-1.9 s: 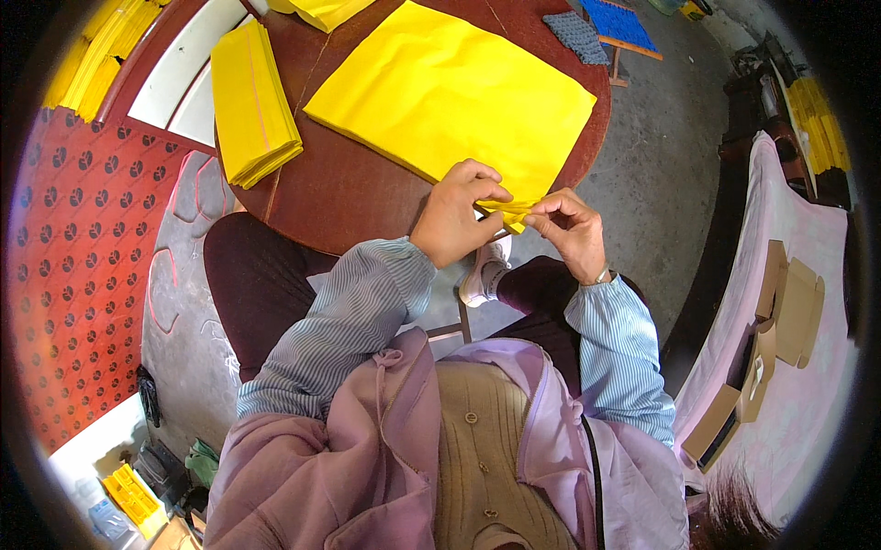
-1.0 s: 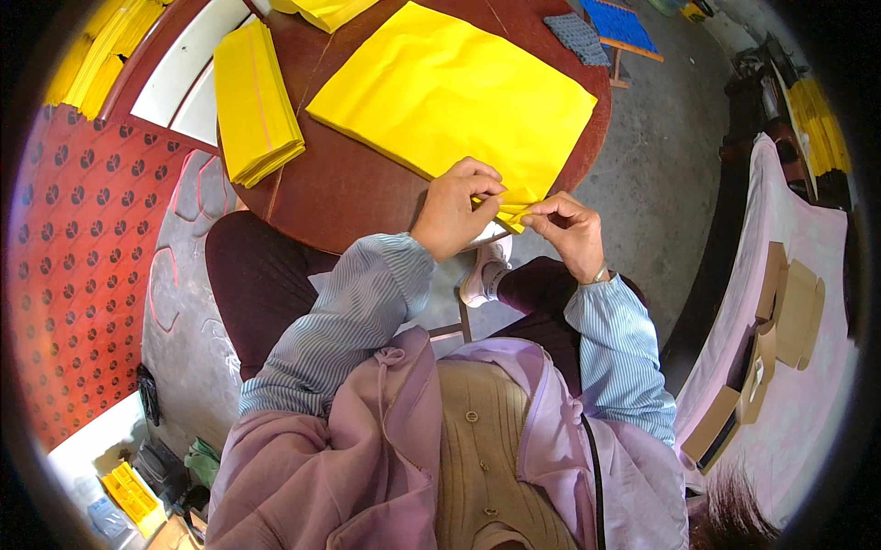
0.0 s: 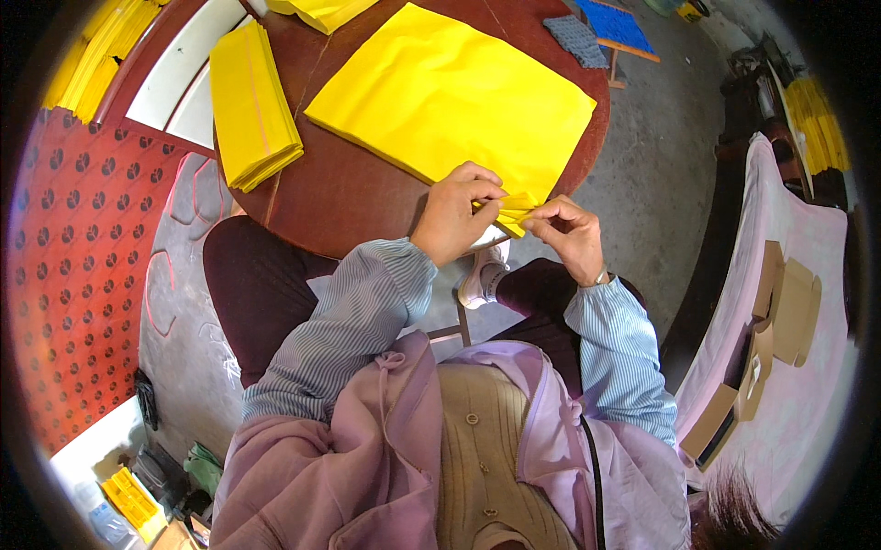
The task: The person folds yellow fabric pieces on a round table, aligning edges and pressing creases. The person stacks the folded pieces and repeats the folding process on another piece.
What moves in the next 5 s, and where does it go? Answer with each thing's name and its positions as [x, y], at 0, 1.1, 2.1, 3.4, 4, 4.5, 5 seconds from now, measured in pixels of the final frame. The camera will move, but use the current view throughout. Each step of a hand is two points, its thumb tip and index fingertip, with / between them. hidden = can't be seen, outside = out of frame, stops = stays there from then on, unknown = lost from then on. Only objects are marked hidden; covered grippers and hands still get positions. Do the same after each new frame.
right hand: [527, 224]/[528, 219] [587, 63]/[590, 55] [531, 231]/[525, 215] [529, 222]/[531, 215] stops

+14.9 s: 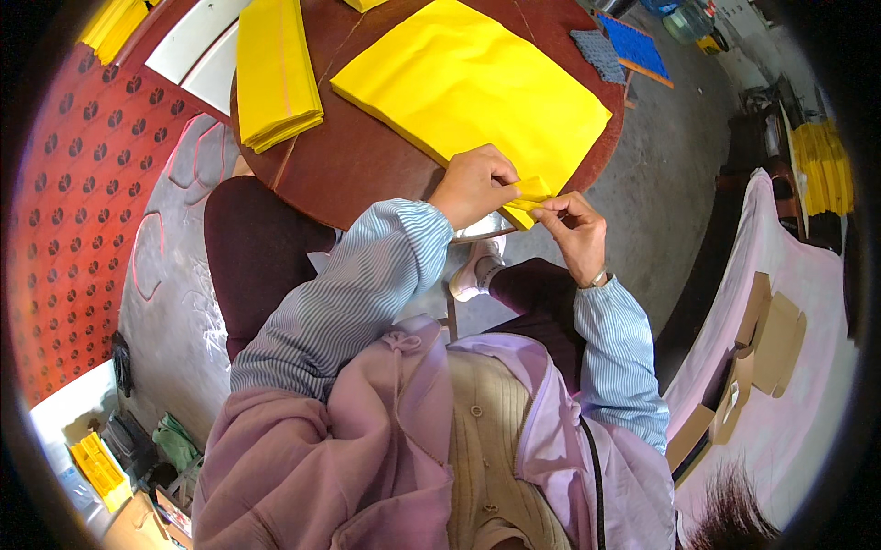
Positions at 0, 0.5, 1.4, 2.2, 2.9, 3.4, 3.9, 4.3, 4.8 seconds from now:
stack of flat yellow fabric sheets: [472, 96] [471, 94] [471, 94] [475, 93] [476, 93] [479, 88] [482, 95] [491, 108] [491, 107]
right hand: [536, 214]/[540, 208] [536, 217]/[541, 211] [538, 214]/[545, 210] [538, 228]/[537, 213] [535, 220]/[537, 213] [538, 209]/[546, 173] [529, 206]/[527, 178] [551, 214]/[554, 193] [578, 179]/[579, 177]

